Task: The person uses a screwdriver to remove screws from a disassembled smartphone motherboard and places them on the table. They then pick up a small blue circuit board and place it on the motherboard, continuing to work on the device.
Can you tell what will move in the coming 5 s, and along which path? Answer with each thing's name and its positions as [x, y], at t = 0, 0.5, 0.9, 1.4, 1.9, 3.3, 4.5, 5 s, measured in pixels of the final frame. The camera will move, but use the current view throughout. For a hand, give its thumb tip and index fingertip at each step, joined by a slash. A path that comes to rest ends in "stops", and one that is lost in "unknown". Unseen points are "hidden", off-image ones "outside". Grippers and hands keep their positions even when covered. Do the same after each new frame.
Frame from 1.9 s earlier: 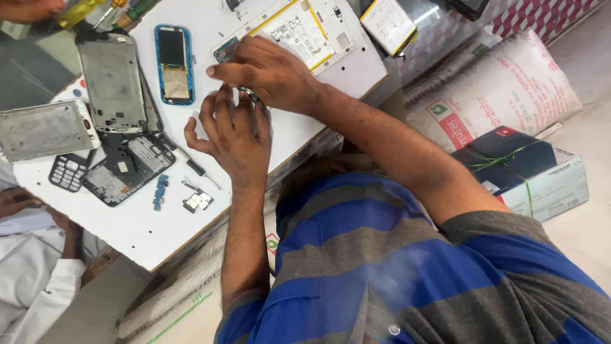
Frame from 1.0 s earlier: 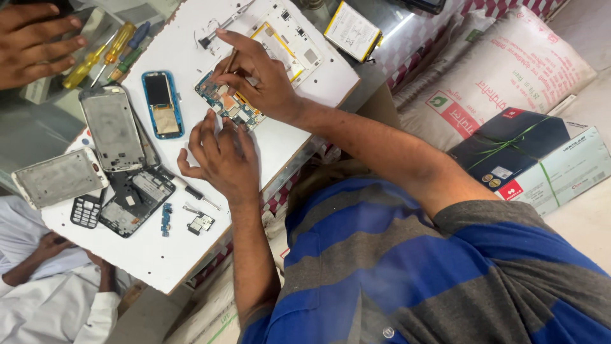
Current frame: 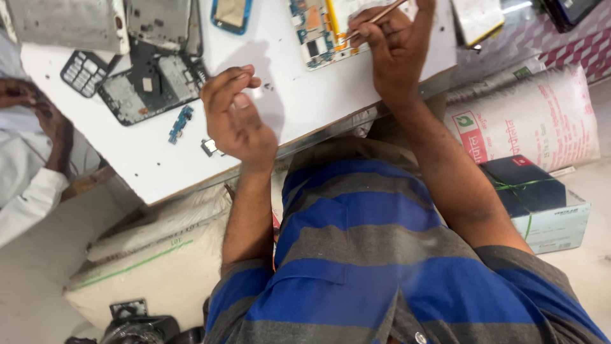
copper precision screwdriver: [376, 18] [301, 77] [291, 85] [286, 87] [288, 79] [319, 53] [315, 32] [315, 26]
left hand: [241, 96]/[247, 79] [283, 331]/[297, 315] outside/[309, 330] outside/[288, 333] [287, 220]/[279, 217] [269, 100]/[261, 99] [261, 103]/[248, 88] [279, 93]/[269, 81]
right hand: [369, 22]/outside [294, 90]/[308, 45] [284, 92]/[293, 68] [281, 93]/[286, 70] [284, 89]/[288, 55] [310, 60]/[336, 10] [310, 37]/outside [311, 34]/outside

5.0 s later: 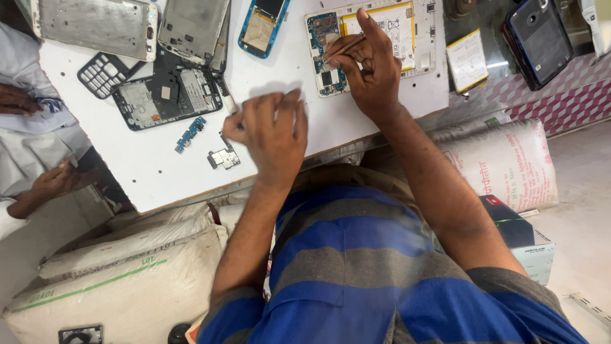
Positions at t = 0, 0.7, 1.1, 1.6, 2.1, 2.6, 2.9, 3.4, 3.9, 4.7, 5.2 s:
copper precision screwdriver: [344, 49] [354, 43] [357, 45] [359, 42] [358, 42] [357, 38] [353, 47] [370, 39] [376, 45] [379, 67] [370, 70]
left hand: [300, 103]/[293, 91] [325, 66]/[318, 60] [327, 66]/[321, 61] [335, 64]/[334, 57] [342, 63]/[331, 57] [332, 62]/[327, 59] [331, 71]/[326, 63] [334, 69]/[331, 59] [338, 68]/[333, 66] [346, 76]/[345, 68] [347, 80]/[344, 73]
right hand: [336, 55]/[362, 14] [345, 50]/[378, 3] [344, 51]/[380, 6] [349, 53]/[384, 0] [350, 52]/outside [348, 50]/outside [347, 50]/[373, 7] [361, 48]/[397, 0] [366, 49]/[407, 2] [369, 69]/[424, 39] [367, 74]/[429, 41]

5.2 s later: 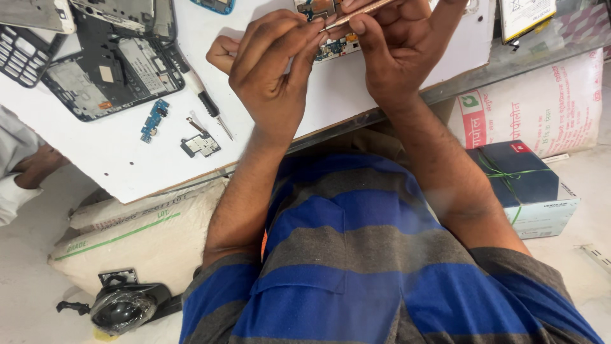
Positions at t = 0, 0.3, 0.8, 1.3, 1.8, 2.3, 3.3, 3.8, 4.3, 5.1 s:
copper precision screwdriver: [365, 11] [371, 8] [384, 13] [402, 89] [423, 116] [411, 165] [424, 168] [426, 173] [423, 171] [412, 135]
left hand: [325, 34]/[319, 24] [326, 35]/[319, 25] [331, 43]/[323, 35] [345, 104]/[338, 94] [347, 124]/[352, 108] [342, 149]/[358, 138] [348, 162]/[360, 154] [353, 158]/[361, 152] [359, 156]/[361, 152] [362, 146]/[362, 134]
right hand: [361, 17]/outside [362, 18]/outside [364, 22]/outside [379, 100]/[449, 55] [406, 125]/[488, 92] [383, 151]/[436, 147] [400, 163]/[466, 162] [402, 167]/[477, 180] [400, 163]/[463, 175] [397, 142]/[476, 109]

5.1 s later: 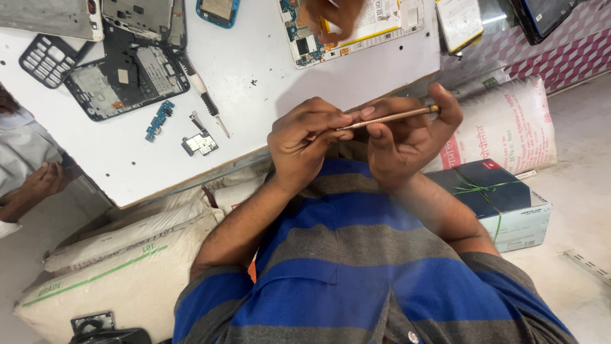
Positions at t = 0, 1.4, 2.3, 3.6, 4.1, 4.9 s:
copper precision screwdriver: [388, 118] [408, 77] [307, 21] [288, 28] [279, 23] [277, 32]
left hand: [346, 132]/[345, 120] [326, 104]/[305, 77] [304, 78]/[289, 53] [304, 79]/[289, 54] [303, 76]/[288, 51] [301, 75]/[285, 51]
right hand: [376, 126]/[435, 90] [387, 83]/[455, 46] [302, 24]/outside [296, 30]/[286, 3] [285, 27]/outside [291, 25]/[263, 10]

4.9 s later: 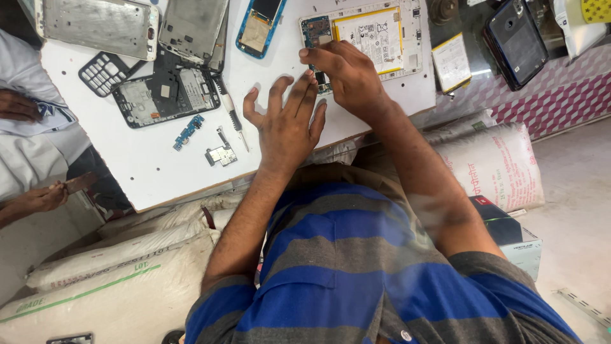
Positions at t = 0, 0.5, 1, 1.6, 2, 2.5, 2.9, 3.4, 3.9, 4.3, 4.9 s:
copper precision screwdriver: [310, 66] hidden hidden hidden [321, 65] [320, 60] [319, 60] [319, 58] [320, 59] [403, 77] [325, 87]
left hand: [322, 103]/[312, 82] [324, 103]/[313, 78] [325, 105]/[314, 81] [324, 104]/[313, 81] [329, 105]/[318, 84] [329, 103]/[318, 84] [328, 104]/[319, 84] [328, 104]/[318, 84] [324, 105]/[317, 85] [297, 200]/[290, 193] [251, 129]/[243, 120]
right hand: [320, 62]/[304, 48] [312, 56]/[315, 36] [317, 66]/[314, 49] [316, 59]/[320, 47] [330, 59]/[328, 51] [314, 64]/[320, 41] [320, 63]/[319, 43] [313, 64]/[320, 46] [316, 65]/[324, 45] [392, 81]/[437, 55] [318, 91]/[335, 72]

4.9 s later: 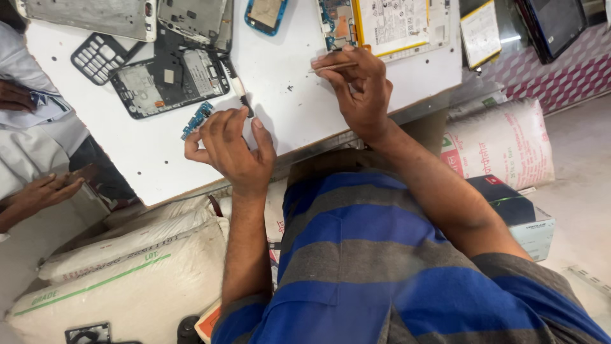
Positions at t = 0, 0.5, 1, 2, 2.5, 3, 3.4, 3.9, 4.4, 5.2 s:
copper precision screwdriver: [334, 67] [330, 65] [362, 64] [378, 57] [379, 54] [383, 56] [385, 58] [386, 59] stops
left hand: [254, 118]/[245, 108] [252, 117]/[245, 109] [306, 94]/[296, 87] [337, 74]/[333, 69] [336, 75]/[333, 71] [347, 79]/[339, 76] [351, 81]/[342, 79] [351, 80]/[342, 78] [349, 87]/[341, 80] [349, 88]/[340, 81]
right hand: [326, 71]/[345, 49] [323, 70]/[340, 42] [350, 69]/[381, 33] [363, 64]/[403, 22] [363, 62]/[404, 20] [371, 62]/[408, 25] [373, 63]/[410, 27] [371, 66]/[409, 32] [374, 66]/[409, 29] [371, 70]/[404, 40]

